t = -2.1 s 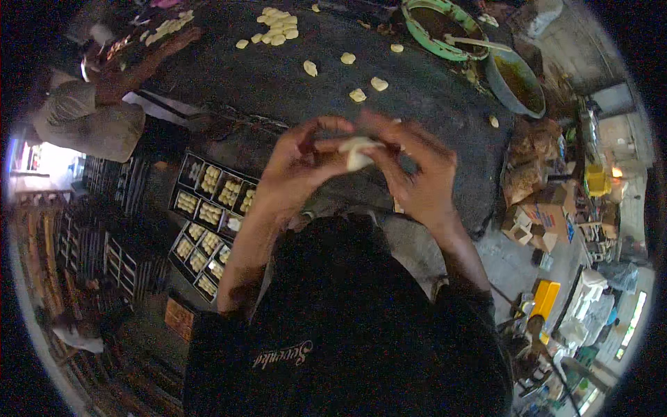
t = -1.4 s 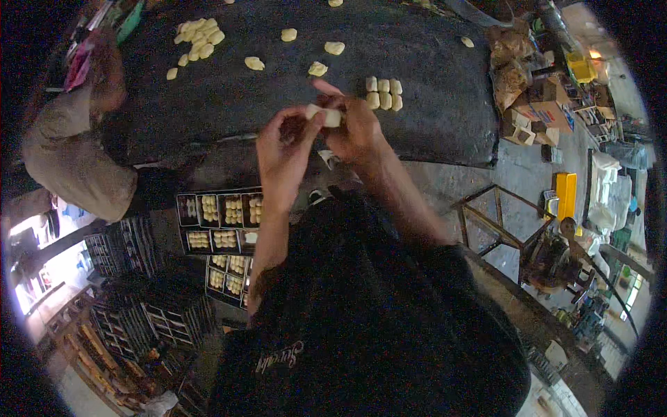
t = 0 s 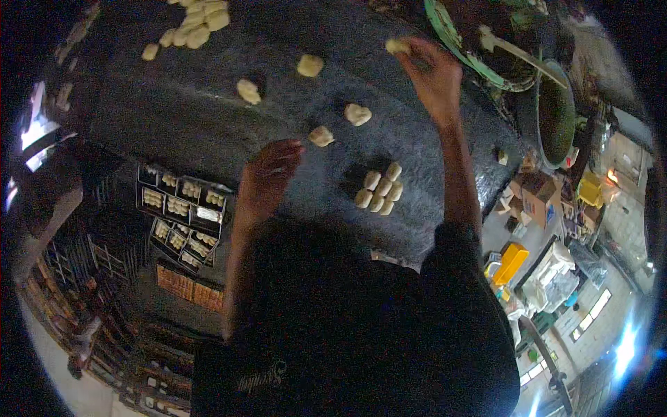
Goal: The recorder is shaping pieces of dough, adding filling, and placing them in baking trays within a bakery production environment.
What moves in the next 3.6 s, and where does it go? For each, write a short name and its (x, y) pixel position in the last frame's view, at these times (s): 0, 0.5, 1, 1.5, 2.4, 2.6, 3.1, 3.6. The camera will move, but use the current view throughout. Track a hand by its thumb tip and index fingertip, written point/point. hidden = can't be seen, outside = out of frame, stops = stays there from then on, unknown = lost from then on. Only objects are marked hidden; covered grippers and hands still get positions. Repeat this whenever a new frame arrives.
pale dough piece: (396, 47) (265, 298) (414, 253) (402, 174) (399, 190) (399, 190) (399, 190) hidden
pale dough piece: (357, 114) (357, 114) (357, 114) (357, 114) (301, 164) (226, 263) (310, 243) (425, 210)
left hand: (296, 162)/(299, 148) (282, 252)/(272, 237) (305, 243)/(303, 224) (370, 141)/(374, 133) (230, 228)/(225, 213) (226, 267)/(217, 255) (268, 366)/(260, 357) (362, 235)/(367, 206)
right hand: (399, 58)/(402, 40) (321, 262)/(341, 226) (420, 231)/(425, 214) (401, 171)/(401, 162) (310, 175)/(310, 152) (247, 284)/(241, 265) (243, 313)/(238, 307) (472, 193)/(411, 172)

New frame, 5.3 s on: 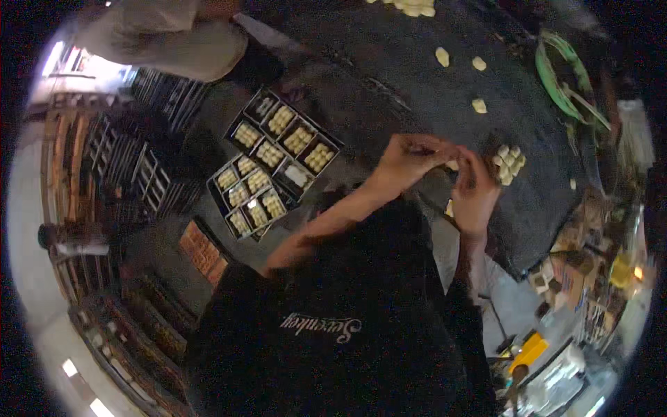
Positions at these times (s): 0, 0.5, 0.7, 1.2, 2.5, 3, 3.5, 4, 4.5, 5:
cluster of shaped dough rolls: (508, 165) (508, 165) (508, 165) (508, 165) (508, 165) (508, 165) (508, 165) (508, 165) (508, 165) (504, 148)
pale dough piece: (451, 164) (503, 86) (523, 57) (544, 118) (562, 122) (538, 125) (544, 125) (554, 124) (567, 122) hidden
left hand: (442, 154)/(442, 144) (472, 94)/(467, 94) (487, 87)/(482, 86) (487, 130)/(494, 122) (488, 118)/(483, 110) (489, 139)/(484, 135) (499, 138)/(499, 133) (437, 142)/(443, 136) (458, 155)/(460, 153) (503, 151)/(498, 131)
right hand: (457, 159)/(459, 140) (490, 112)/(488, 102) (504, 119)/(500, 103) (498, 166)/(494, 137) (505, 145)/(498, 136) (547, 191)/(542, 185) (521, 175)/(521, 167) (528, 155)/(500, 139) (582, 188)/(574, 170) (502, 156)/(514, 147)

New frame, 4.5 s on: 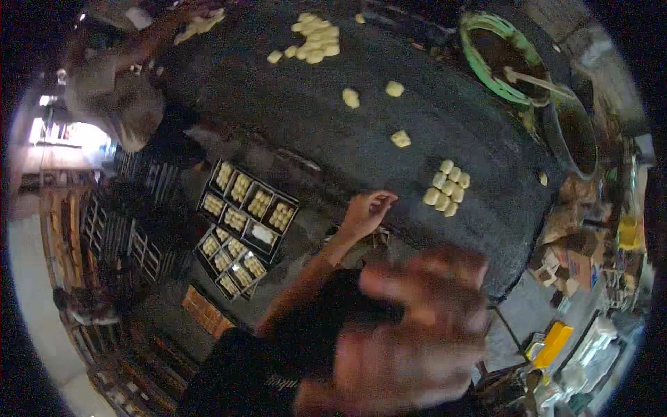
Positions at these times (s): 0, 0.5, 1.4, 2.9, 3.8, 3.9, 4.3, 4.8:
cluster of shaped dough rolls: (446, 189) (444, 177) (244, 257) (258, 240) (263, 243) (261, 249) (248, 300) (223, 273)
black tray of dough-filled tins: (248, 210) (248, 210) (248, 210) (248, 210) (236, 215) (235, 216) (219, 272) (223, 267)
left hand: (389, 201)/(392, 197) (443, 180)/(434, 160) (240, 264)/(237, 255) (268, 254)/(261, 254) (235, 252)/(234, 253) (230, 259)/(230, 260) (222, 303)/(224, 304) (252, 308)/(247, 307)
right hand: (474, 266)/(465, 237) (440, 188)/(458, 171) (242, 253)/(239, 235) (269, 237)/(262, 230) (263, 178)/(266, 172) (271, 172)/(274, 171) (229, 244)/(234, 244) (243, 278)/(246, 275)

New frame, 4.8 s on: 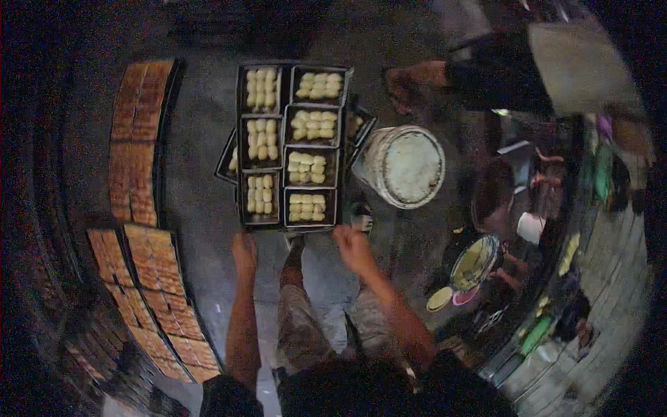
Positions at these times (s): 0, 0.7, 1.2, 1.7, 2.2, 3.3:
left hand: (250, 237)/(243, 226) (260, 305)/(253, 299) (213, 274)/(219, 268) (113, 203)/(120, 214) (178, 229)/(188, 227) (221, 255)/(221, 248)
right hand: (337, 235)/(339, 231) (379, 284)/(376, 282) (371, 318)/(368, 307) (260, 271)/(270, 263) (282, 323)/(263, 312) (332, 333)/(319, 321)

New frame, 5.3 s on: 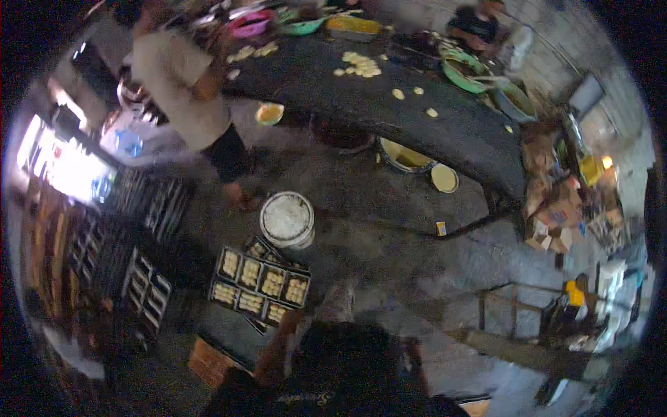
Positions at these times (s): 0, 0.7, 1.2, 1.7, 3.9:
black tray of empty greased tins: (147, 289) (147, 289) (147, 289) (147, 289) (166, 224)
left hand: (298, 309)/(304, 304) (307, 290)/(305, 286) (288, 394)/(287, 392) (214, 386)/(215, 389) (147, 265)/(151, 262)
right hand: (415, 343)/(411, 338) (443, 262)/(435, 262) (395, 332)/(390, 328) (270, 307)/(272, 312) (186, 212)/(194, 216)

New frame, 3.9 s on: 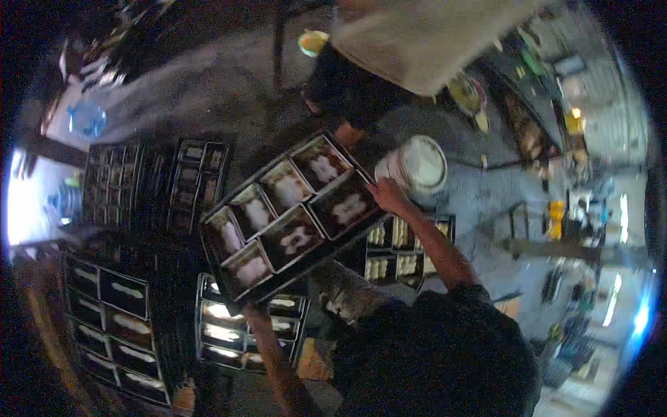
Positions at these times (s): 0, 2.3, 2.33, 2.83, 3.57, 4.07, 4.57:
pale oblong dough piece: (526, 76) (526, 76) (526, 76) (526, 76) (526, 76) (525, 69) (540, 60)
black tray of empty greased tins: (292, 217) (432, 168) stops
left hand: (259, 299)/(256, 289) (480, 285)/(472, 282) (485, 287)/(476, 283) (472, 285)/(467, 284) (510, 160)/(505, 156) (535, 89)/(532, 82) (543, 63)/(542, 59)
right hand: (364, 187)/(377, 190) (466, 336)/(467, 332) (464, 333)/(465, 329) (505, 285)/(503, 283) (542, 116)/(542, 108) (520, 73)/(516, 67) (542, 65)/(529, 58)

